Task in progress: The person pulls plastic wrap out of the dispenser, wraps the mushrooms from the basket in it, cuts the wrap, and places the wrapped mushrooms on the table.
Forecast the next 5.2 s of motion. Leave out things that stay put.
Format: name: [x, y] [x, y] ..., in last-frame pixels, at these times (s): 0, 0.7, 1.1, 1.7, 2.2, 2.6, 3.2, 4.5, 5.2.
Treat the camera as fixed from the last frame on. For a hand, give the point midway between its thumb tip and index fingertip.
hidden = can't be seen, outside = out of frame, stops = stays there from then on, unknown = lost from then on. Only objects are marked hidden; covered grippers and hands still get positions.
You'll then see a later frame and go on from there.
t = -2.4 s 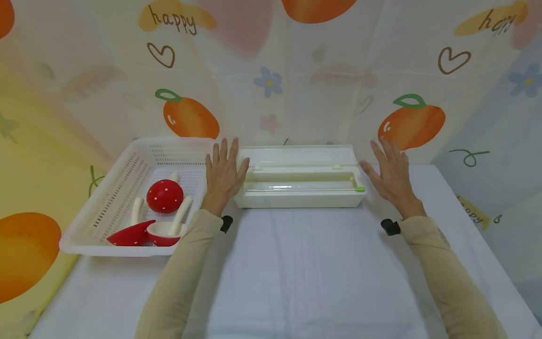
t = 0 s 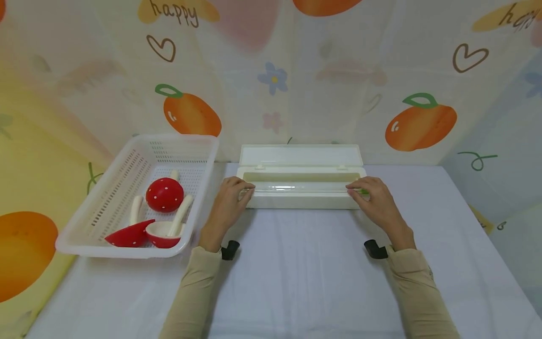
left hand: [249, 189] [250, 187] [249, 185] [248, 183] [246, 181] [244, 180] [241, 178] [235, 176] [231, 175]
right hand: [343, 190] [344, 187] [345, 186] [347, 185] [350, 185] [353, 184] [356, 183] [365, 182] [373, 181]

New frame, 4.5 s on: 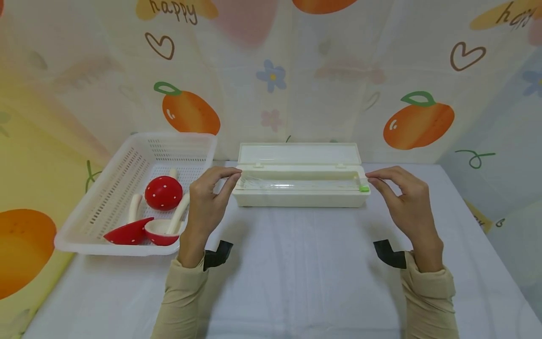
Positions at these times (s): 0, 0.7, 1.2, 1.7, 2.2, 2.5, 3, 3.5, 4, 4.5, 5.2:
clear plastic wrap: [303, 180] [303, 179] [304, 184] [304, 194] [304, 215] [304, 223] [303, 230] [303, 235] [301, 237] [301, 240] [302, 241]
left hand: [234, 174] [230, 173] [226, 179] [222, 197] [228, 241] [228, 255] [229, 268] [240, 278] [240, 281] [243, 289] [241, 293]
right hand: [363, 179] [371, 179] [377, 188] [385, 209] [378, 244] [379, 259] [373, 276] [356, 287] [349, 292] [346, 294] [353, 287]

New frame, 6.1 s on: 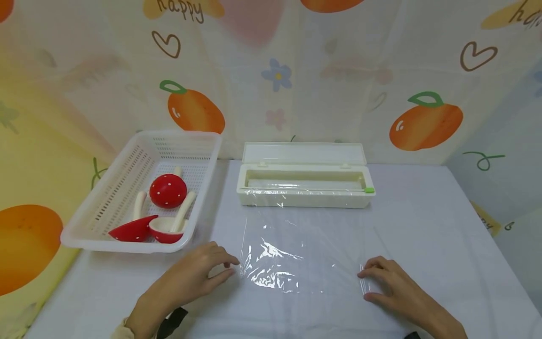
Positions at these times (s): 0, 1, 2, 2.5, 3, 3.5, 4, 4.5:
red toy mushroom with white stem: [171, 226] [171, 226] [176, 225] [176, 226] [176, 227] [178, 227] [174, 216] [174, 207]
left hand: [231, 271] [189, 231] [177, 236] [176, 226] [174, 228] [174, 232] [168, 214] [161, 204]

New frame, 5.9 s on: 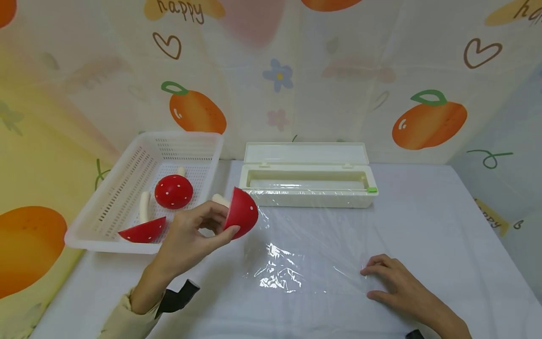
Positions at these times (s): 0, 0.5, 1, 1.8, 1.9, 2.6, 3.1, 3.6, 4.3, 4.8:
red toy mushroom with white stem: [236, 211] [264, 219] [277, 220] [308, 227] [309, 228] [313, 229] stops
left hand: [228, 225] [256, 232] [280, 238] [312, 243] [313, 243] [318, 238] [315, 239] [294, 242] [265, 262] [247, 269]

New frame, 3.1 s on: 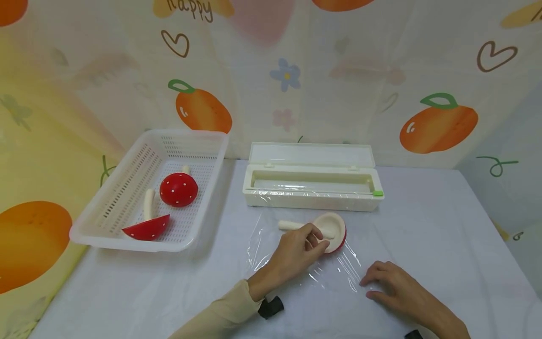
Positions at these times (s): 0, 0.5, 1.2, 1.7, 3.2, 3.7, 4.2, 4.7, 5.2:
clear plastic wrap: [311, 245] [311, 245] [311, 245] [310, 245] [313, 225] [313, 219] stops
left hand: [319, 242] [298, 244] [268, 264] [249, 270] [256, 228] [259, 212] [264, 199] [276, 200] [286, 217]
right hand: [358, 289] [356, 293] [359, 293] [360, 290] [365, 252] [362, 234] [351, 218] [346, 211] [343, 209]

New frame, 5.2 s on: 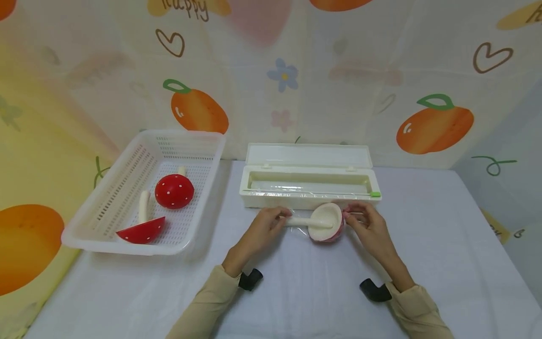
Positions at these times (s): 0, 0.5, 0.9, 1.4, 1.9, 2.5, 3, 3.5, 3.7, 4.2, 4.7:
red toy mushroom with white stem: [319, 223] [317, 227] [316, 229] [318, 223] [323, 220] [326, 218] [326, 218] [327, 216] [328, 214] [330, 203] [332, 188]
clear plastic wrap: [312, 217] [310, 219] [309, 218] [310, 216] [311, 213] [311, 212] [311, 211] [311, 210] [311, 207] [312, 201] [313, 190]
left hand: [283, 218] [285, 229] [284, 229] [283, 227] [287, 223] [288, 222] [290, 228] [289, 222] [290, 221] [292, 208] [290, 194]
right hand: [340, 210] [333, 224] [328, 229] [329, 222] [328, 220] [328, 218] [327, 216] [326, 214] [326, 212] [330, 201] [330, 189]

